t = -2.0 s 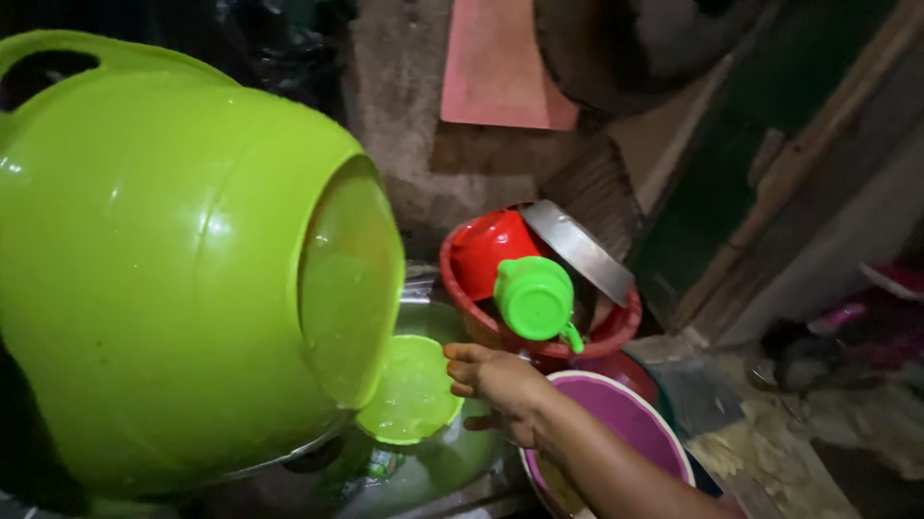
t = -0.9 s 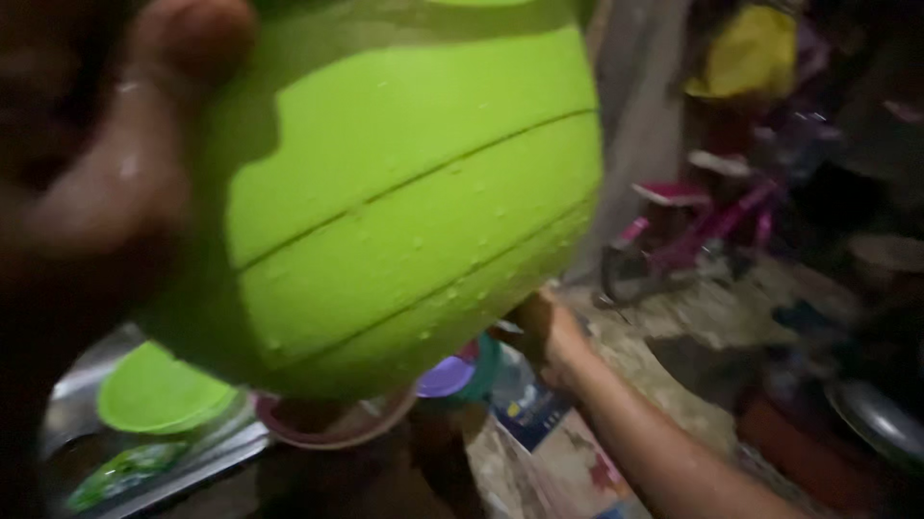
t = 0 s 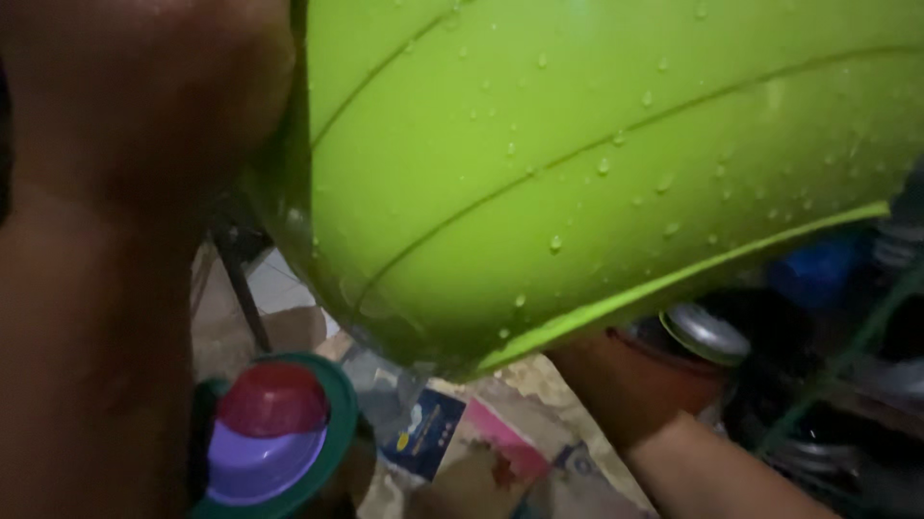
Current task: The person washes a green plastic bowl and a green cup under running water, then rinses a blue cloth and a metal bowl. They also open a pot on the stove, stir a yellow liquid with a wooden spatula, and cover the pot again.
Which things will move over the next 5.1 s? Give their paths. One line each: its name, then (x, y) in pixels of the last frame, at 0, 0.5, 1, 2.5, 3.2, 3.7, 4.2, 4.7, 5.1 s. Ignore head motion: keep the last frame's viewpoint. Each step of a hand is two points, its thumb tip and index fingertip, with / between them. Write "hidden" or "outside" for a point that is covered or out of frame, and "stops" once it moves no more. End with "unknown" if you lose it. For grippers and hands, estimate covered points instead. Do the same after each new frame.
large green plastic basin: (563, 159) (625, 157) (623, 121) (603, 34) outside outside outside outside outside
left hand: (223, 51)/outside (267, 69)/(139, 20) (338, 90)/(327, 87) (490, 85)/outside outside outside outside outside outside
right hand: (560, 246)/(519, 236) (602, 205)/(563, 201) (612, 214)/(575, 203) (649, 108)/(578, 67) outside outside outside outside outside

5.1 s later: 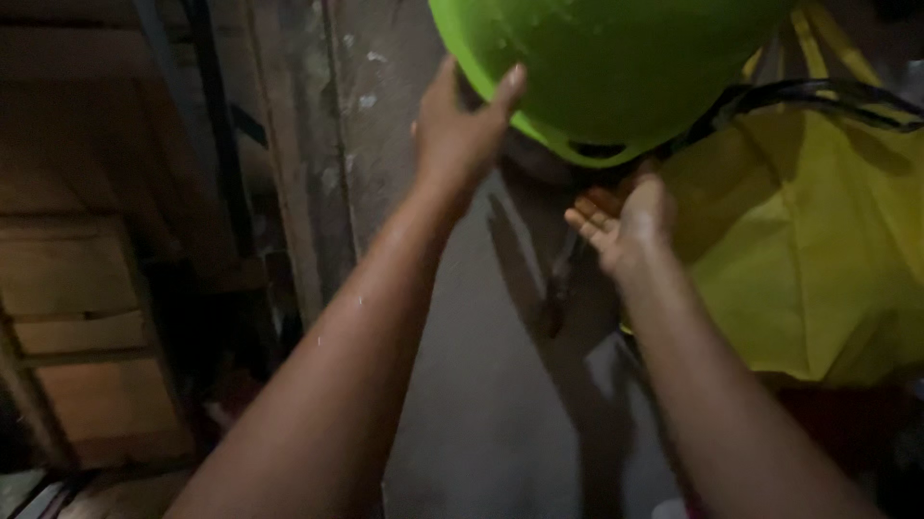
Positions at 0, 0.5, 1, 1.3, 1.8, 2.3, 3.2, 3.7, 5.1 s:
large green plastic basin: (614, 65) (623, 141) hidden hidden hidden hidden hidden hidden hidden
left hand: (524, 80)/(453, 59) (344, 316)/(283, 255) outside outside outside outside unknown
right hand: (639, 159)/(608, 172) (356, 319)/(367, 264) outside/(163, 469) outside outside outside unknown

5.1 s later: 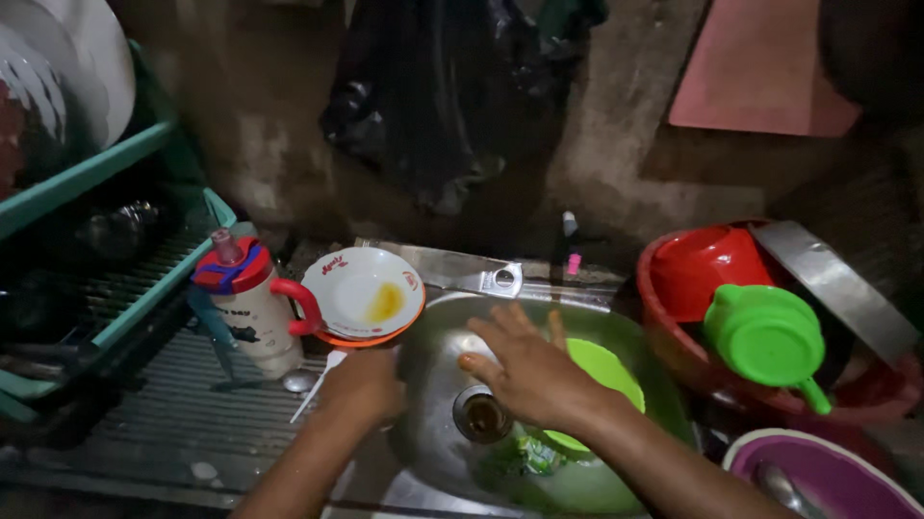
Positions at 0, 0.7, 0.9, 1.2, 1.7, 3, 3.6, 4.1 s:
blue plastic cup: (211, 314) (211, 314) (211, 314) (211, 314) (211, 314) (263, 392) (443, 349) (451, 376)
black-handled scissors: (219, 353) (219, 353) (219, 353) (219, 353) (219, 353) (219, 353) (164, 355) (163, 362)
metal spoon and white plastic spoon: (312, 383) (312, 383) (304, 402) (308, 405) (322, 426) (313, 409) (502, 383) (497, 424)
small kitchen knife: hidden (272, 433) (267, 439) (275, 450) (336, 440) (316, 463) (450, 426) (501, 460)
left hand: (391, 391)/(385, 365) (244, 415)/(245, 387) (241, 425)/(244, 388) (255, 421)/(241, 406) (282, 426)/(280, 424) (254, 419)/(258, 390) (227, 403)/(210, 406) (205, 418)/(187, 419)
right hand: (465, 366)/(475, 325) (338, 407)/(329, 381) (322, 410)/(311, 378) (310, 413)/(304, 378) (333, 440)/(328, 426) (309, 398)/(315, 396) (466, 348)/(466, 351) (483, 393)/(470, 387)

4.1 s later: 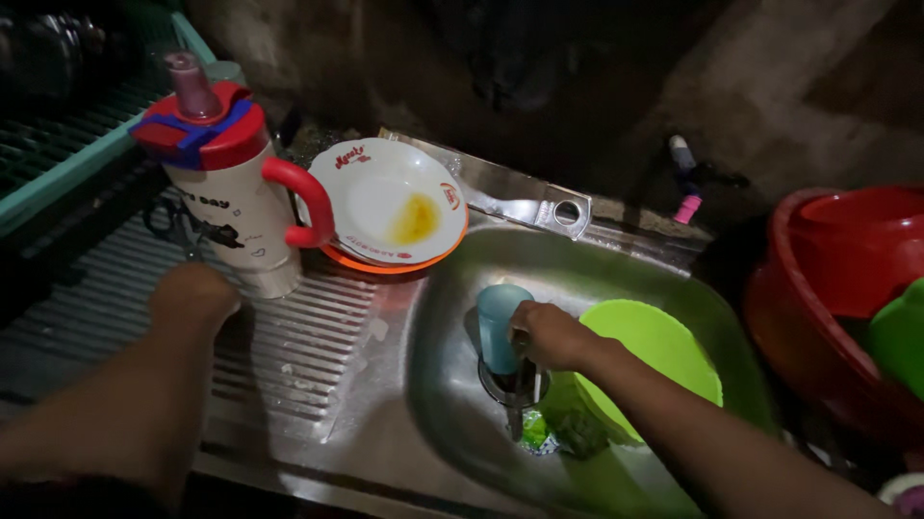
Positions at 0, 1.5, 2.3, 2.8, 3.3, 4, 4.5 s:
blue plastic cup: (502, 327) (500, 318) (555, 321) stops
black-handled scissors: (179, 231) (227, 314) (508, 392) (508, 417) (508, 417) (508, 417) hidden
metal spoon and white plastic spoon: (531, 382) (493, 370) (510, 360) hidden hidden hidden hidden
left hand: (221, 300)/(201, 296) (298, 319)/(318, 297) (478, 324)/(478, 329) (507, 356)/(491, 349) (511, 356)/(493, 337) (538, 397)/(521, 306) (542, 488)/(473, 418)
right hand: (533, 354)/(520, 344) (505, 327)/(504, 329) (638, 353)/(628, 356) (539, 327)/(528, 329) (539, 325)/(541, 306) (529, 337)/(534, 268) (526, 461)/(513, 353)

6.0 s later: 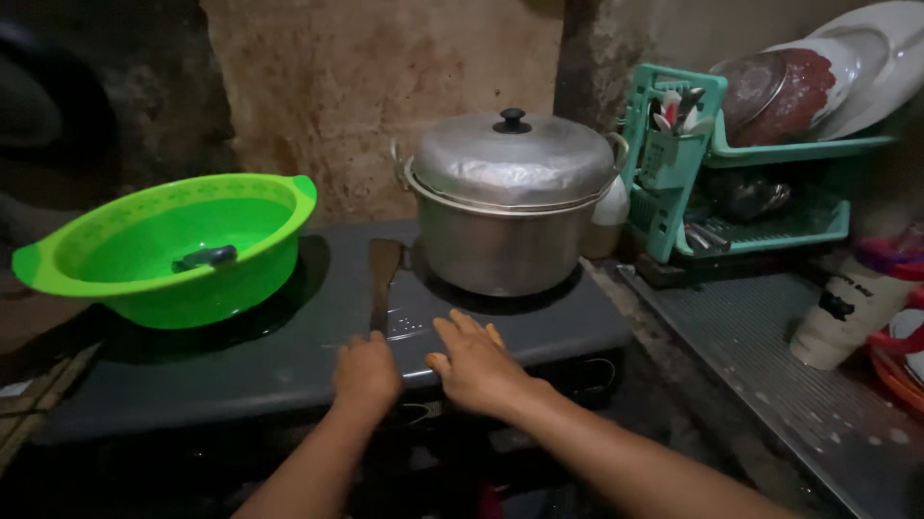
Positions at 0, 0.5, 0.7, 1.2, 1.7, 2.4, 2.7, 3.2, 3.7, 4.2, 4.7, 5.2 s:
dark wooden spatula: (381, 288) (372, 258) (424, 186) (665, 104) (908, 115) (873, 37) outside outside outside (669, 26) (574, 105) (571, 105)
aluminium pot lid: (514, 156) (514, 156) (514, 156) (514, 156) (514, 156) (494, 178) (479, 187) (484, 196) (460, 130) (234, 76) (213, 128) (249, 204)
left hand: (384, 363)/(378, 343) (420, 344)/(390, 317) (483, 340)/(434, 291) (707, 254)/(658, 200) (903, 197)/(833, 170) (530, 130)/(518, 121) (488, 130)/(487, 115) (488, 135)/(497, 127) (438, 61)/(434, 51) (227, 64)/(219, 56) (196, 151)/(179, 143) (215, 207)/(207, 204)
right hand: (432, 359)/(440, 317) (426, 311)/(422, 314) (443, 263)/(432, 289) (656, 188)/(613, 173) (746, 153)/(777, 88) (781, 47)/(789, 29) outside/(773, 4) outside outside (649, 40)/(637, 48) (550, 129)/(548, 119) (542, 126)/(550, 135)

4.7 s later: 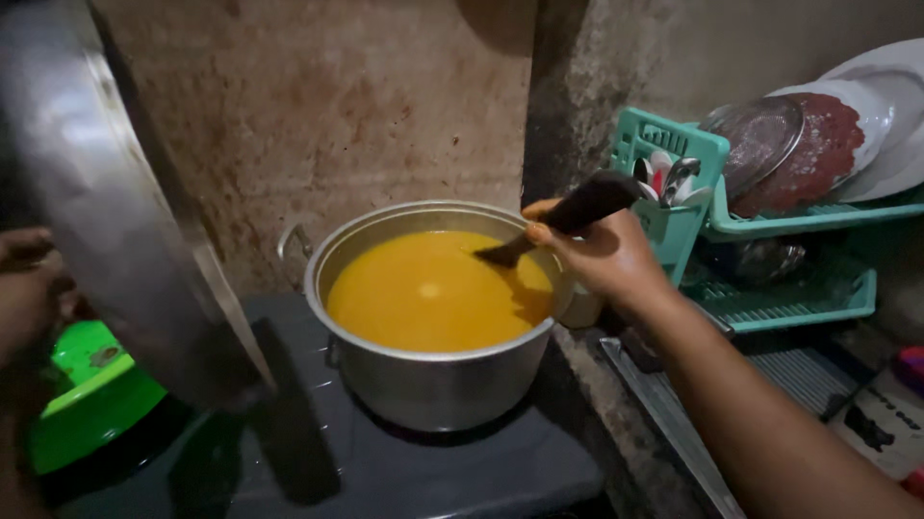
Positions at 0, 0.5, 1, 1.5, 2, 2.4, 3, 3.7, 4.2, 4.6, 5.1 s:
dark wooden spatula: (556, 222) (553, 224) (486, 252) (454, 267) (507, 249) (542, 240) (476, 268) (471, 244) (545, 240) (528, 256) (462, 283)
aluminium pot lid: (130, 216) (178, 301) (173, 343) (200, 366) (214, 382) stops
left hand: (94, 260)/(75, 247) (119, 327)/(114, 317) (114, 361)/(115, 354) (140, 373)/(144, 365) (156, 379)/(162, 370) (155, 377)/(159, 368) (153, 385)/(155, 372) (166, 390)/(152, 373) stops
right hand: (528, 228)/(526, 213) (519, 228)/(529, 231) (456, 252)/(457, 249) (430, 277)/(432, 266) (477, 257)/(479, 245) (511, 257)/(509, 246) (445, 276)/(448, 273) (451, 248)/(455, 240) (516, 250)/(515, 239) (497, 270)/(493, 259) (433, 294)/(432, 286)

